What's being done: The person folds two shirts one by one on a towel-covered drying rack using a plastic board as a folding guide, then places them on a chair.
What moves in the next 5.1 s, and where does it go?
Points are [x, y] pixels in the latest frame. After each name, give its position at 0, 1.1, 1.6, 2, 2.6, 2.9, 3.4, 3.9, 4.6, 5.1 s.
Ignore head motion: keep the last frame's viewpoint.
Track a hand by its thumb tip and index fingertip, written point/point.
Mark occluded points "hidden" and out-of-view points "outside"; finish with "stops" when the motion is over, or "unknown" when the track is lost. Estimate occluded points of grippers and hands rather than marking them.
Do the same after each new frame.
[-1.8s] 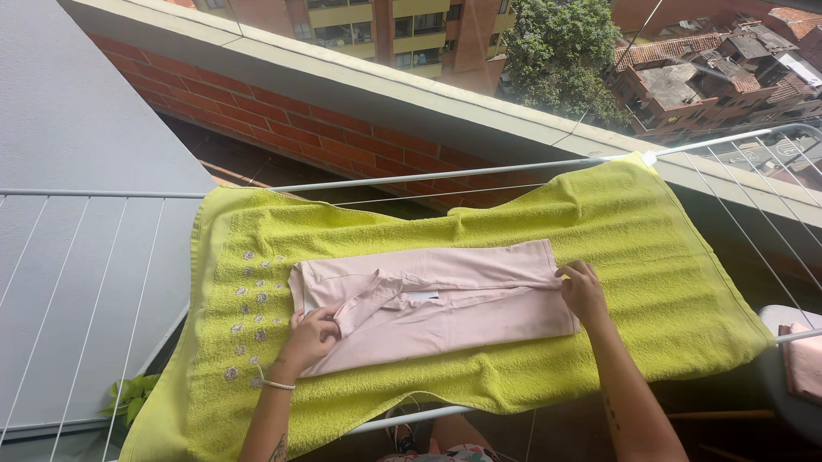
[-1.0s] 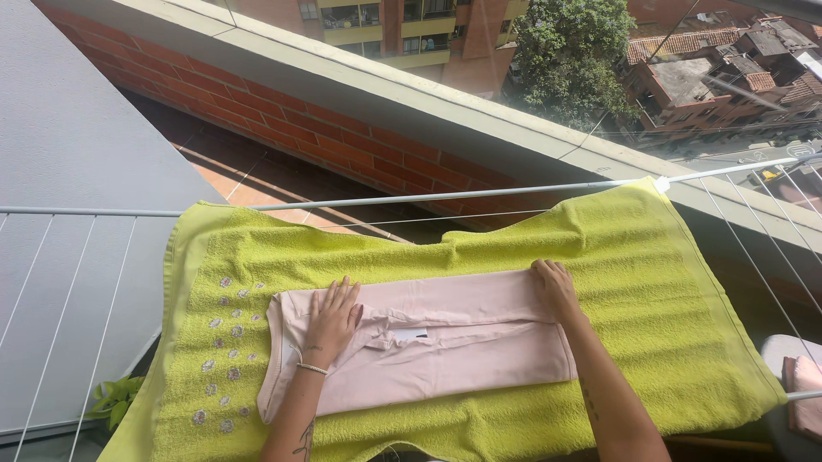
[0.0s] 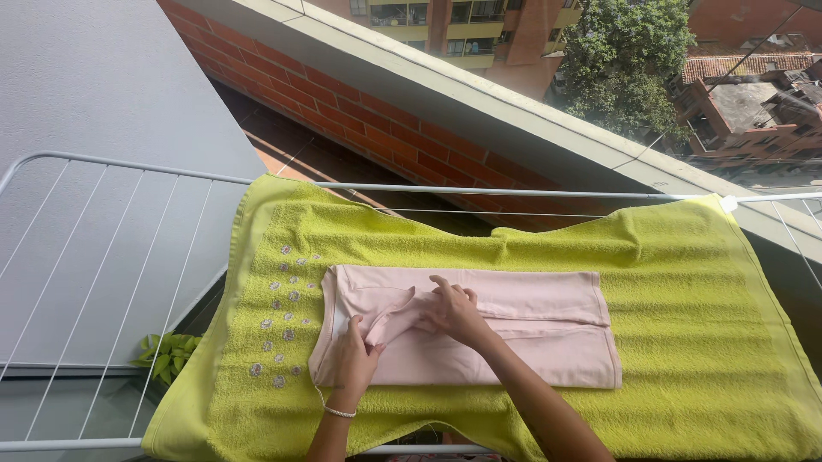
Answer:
pink butterfly-print T-shirt: [465, 327] [464, 334] [461, 335] [462, 342] [452, 343] [457, 338] [458, 333] [385, 341] [377, 329] [369, 333]
left hand: [384, 347]/[363, 318] [362, 305]/[364, 295] [371, 306]/[367, 293] [449, 314]/[446, 299] [610, 400]/[595, 350] [601, 408]/[611, 363] [591, 371]/[607, 341] [388, 337]/[386, 312] [310, 375]/[299, 345] [333, 270]/[323, 261]
right hand: [421, 314]/[429, 280] [432, 301]/[435, 289] [471, 302]/[470, 293] [587, 331]/[585, 323] [599, 321]/[598, 324] [593, 324]/[599, 333] [583, 305]/[574, 281] [403, 276]/[413, 245] [308, 319]/[312, 298] [387, 281]/[380, 269]

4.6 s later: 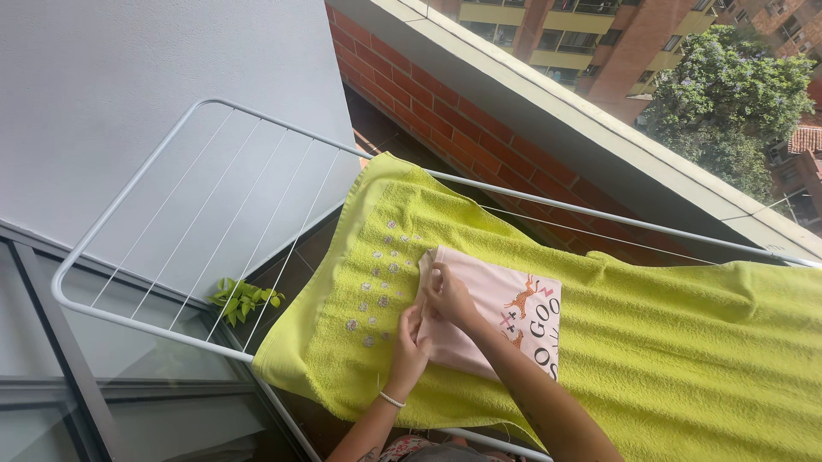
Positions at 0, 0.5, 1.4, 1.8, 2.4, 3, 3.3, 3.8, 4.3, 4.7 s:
pink butterfly-print T-shirt: [493, 312] [479, 316] [485, 318] [495, 323] [498, 319] [541, 313] [578, 288] [642, 307] [599, 358] [580, 354]
left hand: [426, 338]/[419, 307] [453, 248]/[442, 239] [454, 254]/[451, 251] [455, 254]/[450, 254] [446, 249]/[463, 249] [474, 255]/[490, 262] [520, 255]/[532, 247] [651, 206]/[642, 214] [582, 262]/[576, 264] [545, 267]/[537, 269]
right hand: [425, 287]/[430, 270] [508, 270]/[503, 257] [506, 287]/[505, 273] [421, 349]/[426, 314] [426, 351]/[411, 329] [537, 353]/[529, 332] [640, 333]/[641, 301] [752, 324]/[762, 289] [671, 321]/[664, 296] [636, 297]/[634, 283]

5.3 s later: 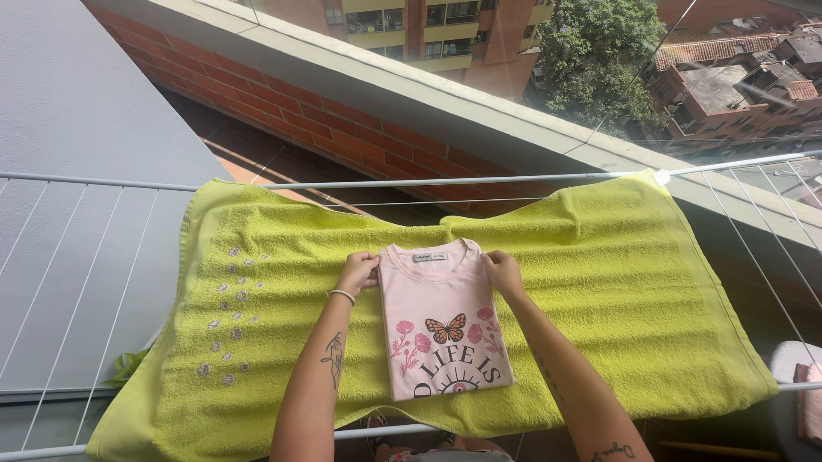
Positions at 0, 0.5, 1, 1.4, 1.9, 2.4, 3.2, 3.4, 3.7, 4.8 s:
pink butterfly-print T-shirt: [443, 321] [439, 311] [434, 309] [426, 308] [425, 307] [432, 308] [438, 304] [437, 301] [432, 301] [402, 306]
left hand: [382, 255]/[385, 257] [382, 245]/[384, 243] [376, 244]/[374, 245] [407, 329]/[407, 302] [408, 358]/[408, 328] [382, 330]/[363, 311] [405, 275]/[378, 254] [394, 264]/[378, 242] [390, 247]/[382, 229] [448, 245]/[454, 242]
right hand: [480, 255]/[481, 256] [471, 243]/[474, 249] [469, 262]/[476, 246] [467, 312]/[472, 290] [464, 368]/[459, 331] [486, 285]/[486, 269] [470, 254]/[471, 253] [468, 251]/[472, 246] [484, 252]/[486, 236] [469, 339]/[469, 345]

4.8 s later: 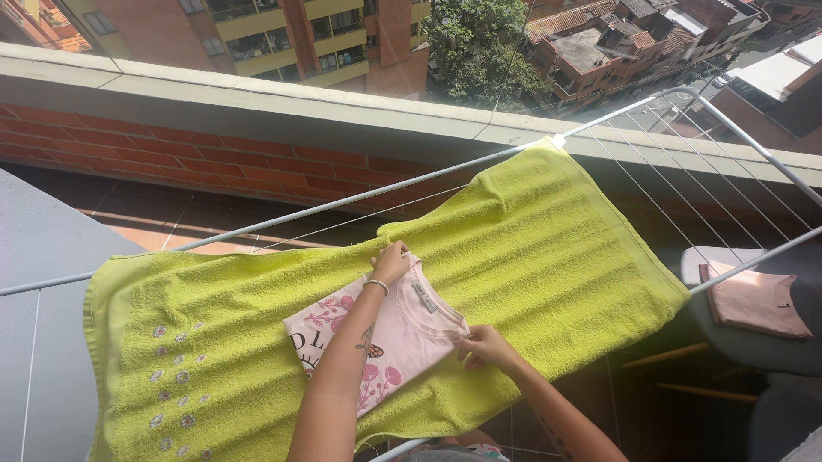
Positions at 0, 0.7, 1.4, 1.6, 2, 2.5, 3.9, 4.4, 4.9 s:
pink butterfly-print T-shirt: [379, 331] [381, 339] [386, 338] [387, 337] [387, 338] [390, 339] [413, 323] [604, 316] [817, 384]
white plastic folding board: hidden hidden hidden [454, 291] [489, 275] [529, 266] stops
left hand: [405, 258]/[409, 253] [310, 371]/[296, 362] [317, 382]/[306, 367] [315, 384]/[306, 369] [317, 379]/[306, 367] [351, 307]/[347, 299] [414, 282]/[411, 281] [592, 273]/[594, 273] outside
right hand: [452, 342]/[453, 347] [443, 305]/[438, 305] [444, 300]/[444, 303] [458, 284]/[463, 287] [536, 250]/[535, 252] [555, 265]/[559, 245] [457, 339]/[459, 340] [656, 342]/[658, 327] outside

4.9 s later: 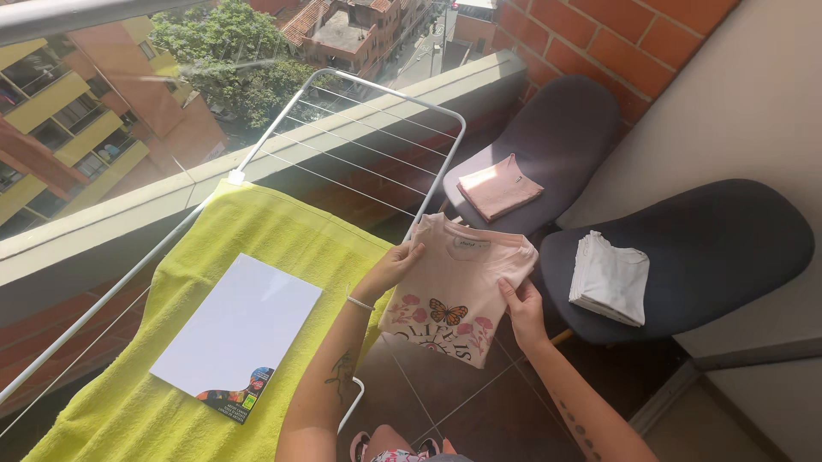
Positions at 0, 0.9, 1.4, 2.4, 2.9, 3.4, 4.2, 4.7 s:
pink butterfly-print T-shirt: [455, 290] [534, 188] [521, 160] [500, 170] [501, 169] [500, 175] [502, 186] [502, 187]
left hand: [427, 246]/[435, 257] [523, 129]/[519, 138] [506, 124]/[508, 126] [498, 139]/[498, 144] [487, 152]/[483, 156] [482, 176]/[479, 174] [470, 168]/[464, 166] [469, 166]/[468, 167]
right hand: [502, 279]/[503, 269] [578, 186]/[575, 194] [551, 159]/[550, 162] [528, 168]/[527, 170] [542, 191]/[540, 192] [537, 202]/[534, 202] [494, 209]/[496, 214] [489, 214]/[489, 220]

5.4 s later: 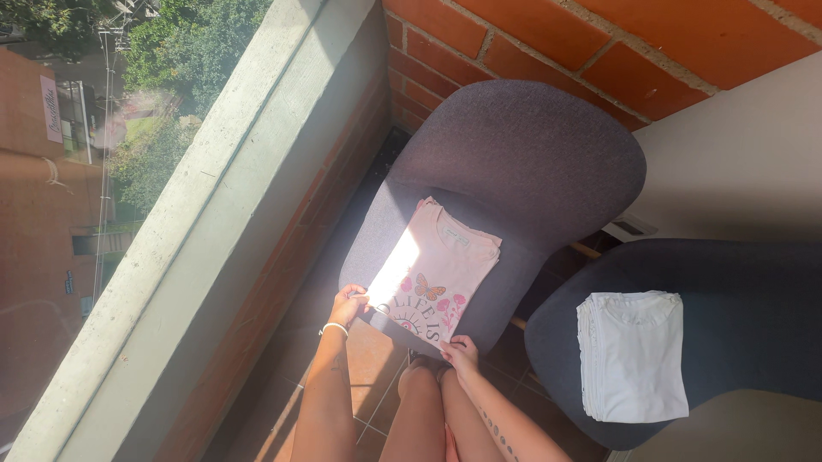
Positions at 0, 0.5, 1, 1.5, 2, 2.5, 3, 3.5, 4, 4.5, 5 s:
plain white T-shirt: [632, 355] [632, 355] [632, 355] [632, 355] [631, 350] [647, 363] [688, 384] [751, 444] outside outside outside
left hand: [369, 298]/[364, 291] [372, 313]/[396, 292] [369, 335]/[365, 316] [508, 334]/[505, 321] [609, 329]/[608, 315] [630, 325]/[629, 328] [717, 443]/[723, 451] outside outside outside outside
right hand: [440, 339]/[452, 339] [441, 357]/[426, 333] [476, 366]/[466, 357] [567, 372]/[559, 360] [649, 413]/[638, 401] [688, 415]/[674, 402] [716, 443]/[713, 432] outside outside outside outside

